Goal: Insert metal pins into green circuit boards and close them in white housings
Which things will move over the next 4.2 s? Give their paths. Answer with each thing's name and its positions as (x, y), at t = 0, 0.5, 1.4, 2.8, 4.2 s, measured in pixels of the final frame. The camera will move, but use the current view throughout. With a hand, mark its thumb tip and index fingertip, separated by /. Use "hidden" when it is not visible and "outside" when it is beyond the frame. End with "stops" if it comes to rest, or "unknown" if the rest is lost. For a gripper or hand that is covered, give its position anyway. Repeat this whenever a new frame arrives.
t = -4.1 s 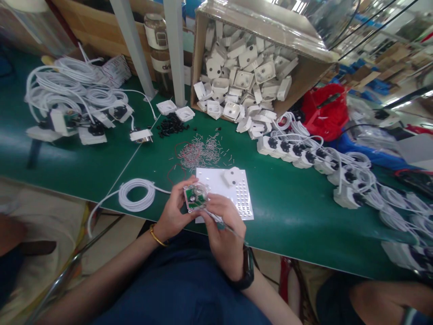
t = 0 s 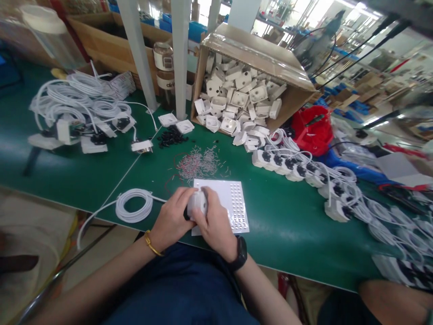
white plastic housing cover: (199, 204) (193, 203) (196, 210) (196, 209) (193, 214)
dark metal tweezers: hidden (209, 206) hidden (214, 186) (228, 166)
left hand: (194, 213)/(198, 192) (188, 191)/(194, 190) (170, 168)/(168, 168) (182, 203)/(186, 201) (189, 156)/(186, 153)
right hand: (196, 208)/(203, 188) (191, 211)/(194, 210) (227, 197)/(221, 193) (205, 192)/(203, 191) (230, 170)/(229, 172)

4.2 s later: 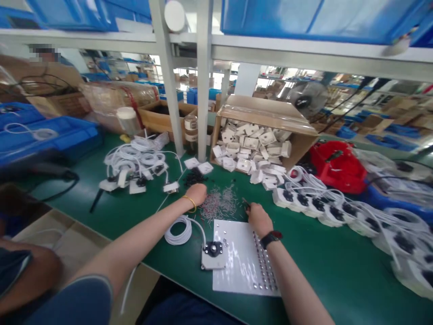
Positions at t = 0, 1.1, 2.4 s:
dark metal tweezers: (246, 206) (250, 260) (232, 266)
left hand: (209, 195)/(206, 192) (202, 274)/(202, 273) (206, 269)/(207, 269)
right hand: (249, 210)/(249, 212) (234, 260)/(235, 257) (231, 264)/(224, 265)

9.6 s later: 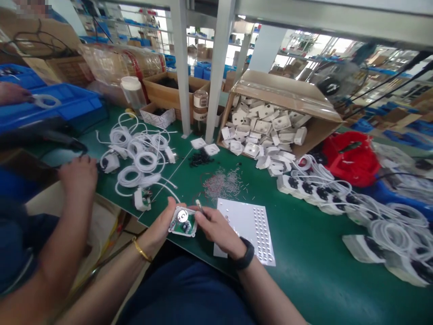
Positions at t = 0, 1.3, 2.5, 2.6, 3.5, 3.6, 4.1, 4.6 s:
dark metal tweezers: hidden (202, 221) (206, 190) (205, 191) (300, 207) (295, 209) (285, 207) (217, 223)
white housing base with green circuit board and coiled cable: (183, 221) (195, 228) (203, 229) (203, 228) (210, 223) (210, 224) (207, 213) (203, 212)
left hand: (172, 196)/(182, 218) (199, 234)/(198, 211) (202, 238)/(206, 219) (202, 237)/(206, 218) (211, 232)/(209, 210) (212, 232)/(211, 211) (209, 226)/(201, 197) (207, 227)/(203, 202)

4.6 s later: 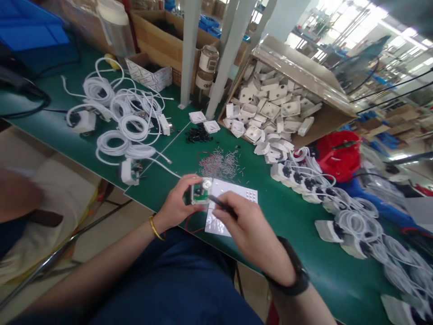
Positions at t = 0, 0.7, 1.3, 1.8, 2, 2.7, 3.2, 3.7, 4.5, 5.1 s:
dark metal tweezers: (222, 205) (212, 177) (218, 177) (208, 179) (204, 179) (214, 188) (221, 188) (218, 191) (215, 188) (212, 181)
white housing base with green circuit board and coiled cable: (201, 191) (198, 194) (198, 195) (199, 199) (200, 200) (196, 189) (197, 190) (196, 191) (197, 192) (197, 202)
left hand: (205, 207)/(201, 181) (202, 211)/(199, 185) (200, 211)/(199, 187) (202, 215)/(196, 183) (202, 217)/(198, 185) (198, 209)/(189, 177) (200, 209)/(190, 178) (199, 209)/(190, 178) (197, 212)/(190, 180) (196, 222)/(194, 187)
right hand: (217, 206)/(219, 212) (209, 185)/(209, 188) (209, 182)/(211, 186) (204, 184)/(200, 183) (202, 186)/(203, 187) (210, 192)/(209, 195) (210, 192)/(211, 194) (207, 194)/(211, 202) (207, 192)/(208, 198) (204, 187)/(201, 190)

